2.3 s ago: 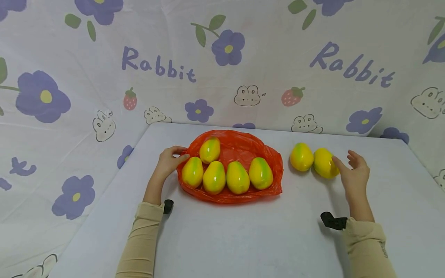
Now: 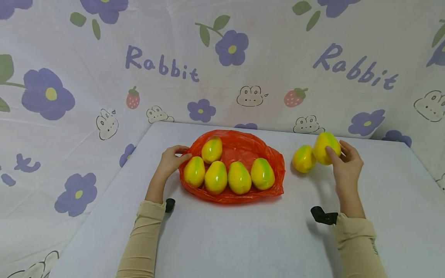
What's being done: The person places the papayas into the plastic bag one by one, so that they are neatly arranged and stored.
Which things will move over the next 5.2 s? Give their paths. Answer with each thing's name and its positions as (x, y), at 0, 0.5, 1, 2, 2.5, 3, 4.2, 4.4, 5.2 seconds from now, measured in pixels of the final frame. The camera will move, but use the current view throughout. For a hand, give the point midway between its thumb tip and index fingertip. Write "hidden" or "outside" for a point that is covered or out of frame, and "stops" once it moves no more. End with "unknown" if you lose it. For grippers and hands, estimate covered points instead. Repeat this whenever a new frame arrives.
yellow-green papaya: (327, 148) (307, 140) (289, 138) (256, 143) (243, 146) (236, 148) (232, 151) stops
right hand: (328, 143) (311, 136) (293, 132) (261, 137) (248, 139) (240, 141) (237, 142) (237, 141) (244, 137)

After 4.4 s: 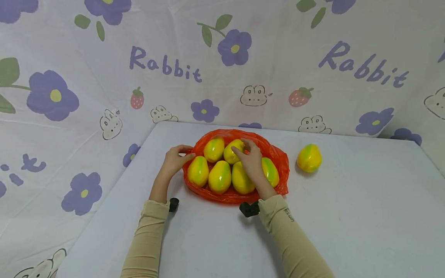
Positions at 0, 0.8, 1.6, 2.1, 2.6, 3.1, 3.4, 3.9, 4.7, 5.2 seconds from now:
yellow-green papaya: (309, 158) (309, 158) (309, 158) (309, 158) (309, 158) (309, 158) (309, 158) (309, 158) (325, 161) (329, 161)
right hand: (240, 142) (246, 138) (259, 136) (270, 136) (282, 137) (293, 138) (301, 137) (313, 140) (327, 151) (329, 157)

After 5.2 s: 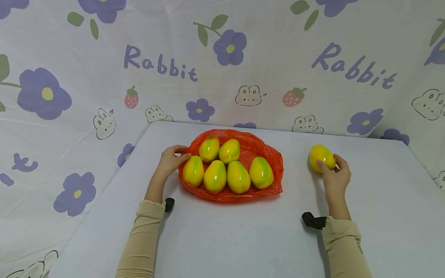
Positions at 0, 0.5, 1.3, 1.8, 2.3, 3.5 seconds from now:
yellow-green papaya: (322, 158) (319, 157) (309, 150) (295, 142) (276, 137) (252, 152)
right hand: (322, 156) (319, 155) (309, 150) (296, 143) (278, 140) (257, 146)

